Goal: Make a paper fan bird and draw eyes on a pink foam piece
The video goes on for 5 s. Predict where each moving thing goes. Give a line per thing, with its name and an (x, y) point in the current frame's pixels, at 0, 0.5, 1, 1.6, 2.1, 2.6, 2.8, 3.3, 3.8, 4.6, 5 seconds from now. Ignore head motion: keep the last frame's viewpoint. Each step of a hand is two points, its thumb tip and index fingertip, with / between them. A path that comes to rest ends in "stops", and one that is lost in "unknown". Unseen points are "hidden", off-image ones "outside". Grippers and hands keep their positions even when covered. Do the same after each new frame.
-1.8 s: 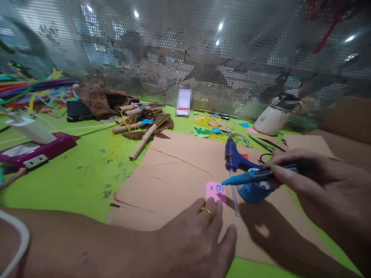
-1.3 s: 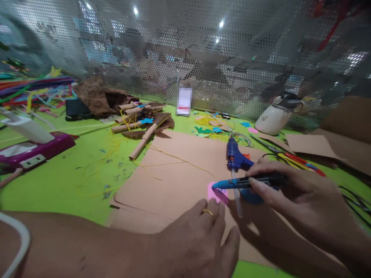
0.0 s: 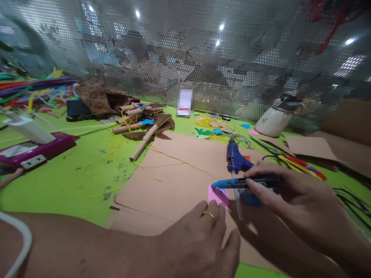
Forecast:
black pen with blue paint-covered tip: (247, 182) (247, 186) (249, 181) (246, 184) (248, 187) (249, 183) (249, 183) (247, 182) (250, 182) (256, 180) (248, 183)
right hand: (252, 183)/(247, 178) (252, 184)/(248, 180) (253, 181)/(249, 176) (252, 185)/(247, 181) (252, 185)/(248, 181) (254, 183)/(250, 178) (254, 184)/(250, 177) (252, 181)/(247, 178) (255, 182)/(251, 179) (258, 179)/(256, 176) (253, 183)/(250, 179)

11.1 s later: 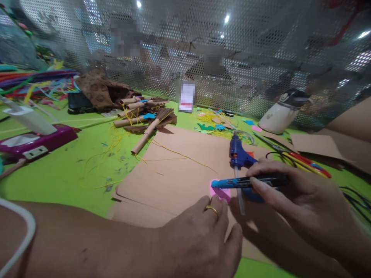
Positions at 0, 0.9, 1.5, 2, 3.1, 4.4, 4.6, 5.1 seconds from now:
black pen with blue paint-covered tip: (250, 182) (250, 182) (257, 180) (260, 182) (260, 179) (252, 179) stops
right hand: (254, 184)/(249, 176) (257, 183)/(252, 176) (261, 180)/(256, 172) (263, 182)/(259, 178) (263, 180)/(260, 174) (256, 179)/(253, 174) stops

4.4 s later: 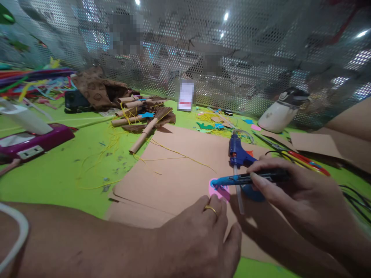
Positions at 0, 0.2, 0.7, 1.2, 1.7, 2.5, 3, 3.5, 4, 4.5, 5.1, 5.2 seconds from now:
black pen with blue paint-covered tip: (252, 178) (250, 180) (252, 178) (256, 181) (254, 180) (255, 180) (258, 181) (258, 181) (256, 180) (258, 175) stops

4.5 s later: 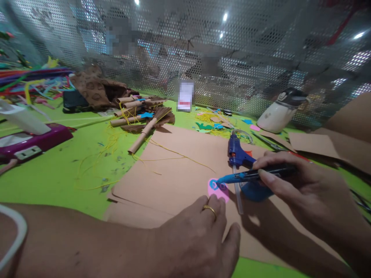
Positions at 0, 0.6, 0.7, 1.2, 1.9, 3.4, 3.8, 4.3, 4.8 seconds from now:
black pen with blue paint-covered tip: (257, 175) (258, 179) (257, 177) (257, 179) (256, 179) (264, 180) (262, 181) (281, 171) (300, 161)
right hand: (260, 175)/(258, 170) (261, 179)/(258, 175) (260, 178)/(257, 174) (261, 177)/(259, 174) (260, 177)/(256, 176) (267, 176)/(264, 175) (264, 180)/(261, 176) unknown

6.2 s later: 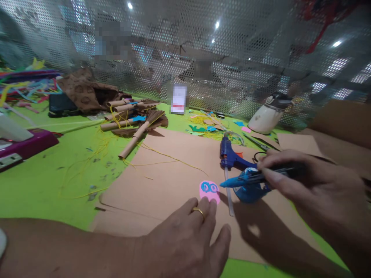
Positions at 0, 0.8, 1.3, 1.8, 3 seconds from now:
black pen with blue paint-covered tip: (262, 176) (244, 177) (245, 178) stops
left hand: (215, 262)/(228, 226) (216, 255)/(227, 226) (214, 258)/(228, 226) (215, 255)/(226, 227) (216, 251)/(228, 226)
right hand: (266, 172)/(265, 171) (248, 177)/(244, 176) (249, 176)/(245, 174) (252, 175)/(249, 175) (252, 176)/(248, 177)

